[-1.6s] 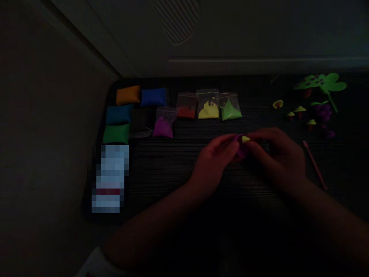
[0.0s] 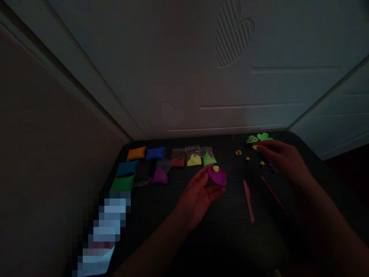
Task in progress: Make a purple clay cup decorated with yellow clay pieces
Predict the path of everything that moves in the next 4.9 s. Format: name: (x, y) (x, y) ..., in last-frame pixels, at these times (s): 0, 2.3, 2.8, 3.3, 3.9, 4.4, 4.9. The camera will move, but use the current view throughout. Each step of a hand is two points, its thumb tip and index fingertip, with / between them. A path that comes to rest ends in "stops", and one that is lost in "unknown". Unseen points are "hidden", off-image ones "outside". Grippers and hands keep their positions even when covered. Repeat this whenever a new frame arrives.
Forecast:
purple clay cup with a small yellow piece: (217, 176) (234, 139) (235, 138) (233, 140) (221, 133) (231, 136) (230, 138)
clay mushroom with yellow cap and brown stem: (256, 148) hidden hidden (242, 130) (228, 121) (239, 126) (250, 121)
left hand: (209, 174)/(213, 166) (223, 139)/(223, 131) (228, 142)/(224, 128) (220, 138)/(222, 128) (209, 138)/(213, 123) (227, 145)/(220, 127) (222, 143)/(221, 132)

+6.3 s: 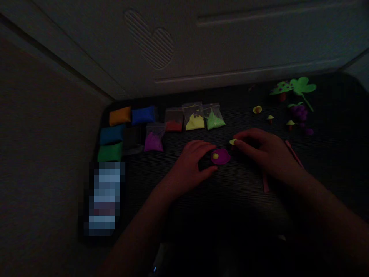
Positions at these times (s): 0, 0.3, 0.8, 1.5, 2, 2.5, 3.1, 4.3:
left hand: (218, 169)/(219, 148) (212, 164)/(213, 154) (211, 163)/(212, 161) (213, 164)/(214, 162) (217, 166)/(218, 164) stops
right hand: (237, 143)/(234, 140) (239, 139)/(238, 136) (234, 156)/(234, 156) (231, 161)/(229, 159) (227, 167)/(222, 164) (225, 167)/(222, 166) (225, 168)/(223, 166) (229, 166)/(225, 165)

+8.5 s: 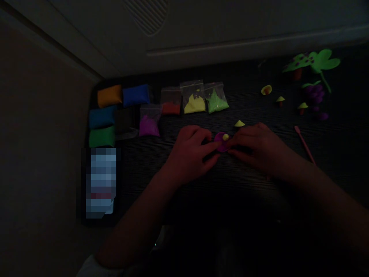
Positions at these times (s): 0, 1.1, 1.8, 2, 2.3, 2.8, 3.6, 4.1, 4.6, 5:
left hand: (217, 155)/(221, 143) (212, 148)/(217, 145) stops
right hand: (232, 151)/(225, 147) (235, 153)/(224, 144) (234, 157)/(217, 142) (234, 156)/(217, 141) (235, 156)/(217, 140) (235, 155)/(219, 139) (236, 155)/(222, 142) (237, 155)/(224, 145) (236, 154)/(225, 148) (236, 154)/(228, 149)

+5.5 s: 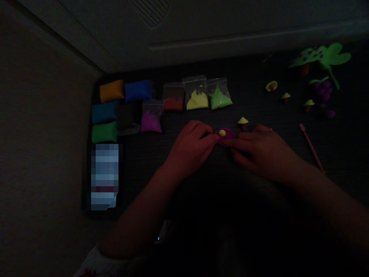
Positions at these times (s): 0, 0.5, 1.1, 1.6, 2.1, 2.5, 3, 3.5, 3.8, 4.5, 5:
right hand: (235, 151)/(219, 141) (236, 151)/(226, 145) (237, 150)/(230, 147) (237, 148)/(230, 142) (235, 149)/(222, 135) (233, 150)/(221, 135) (233, 150)/(221, 135) (234, 151)/(224, 136) (234, 151)/(225, 137) (236, 151)/(229, 142) (237, 152)/(231, 144)

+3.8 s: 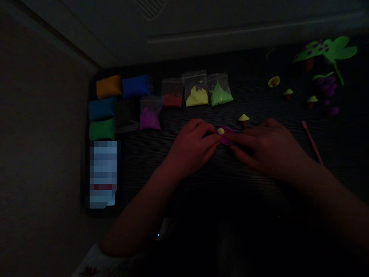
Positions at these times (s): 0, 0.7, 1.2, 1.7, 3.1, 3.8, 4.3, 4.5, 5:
right hand: (235, 149)/(225, 135) (236, 149)/(229, 140) (237, 149)/(232, 142) (236, 149)/(228, 138) (234, 149)/(224, 133) (233, 150)/(224, 136) (233, 151)/(226, 139) (234, 150)/(226, 139) (235, 151)/(228, 143)

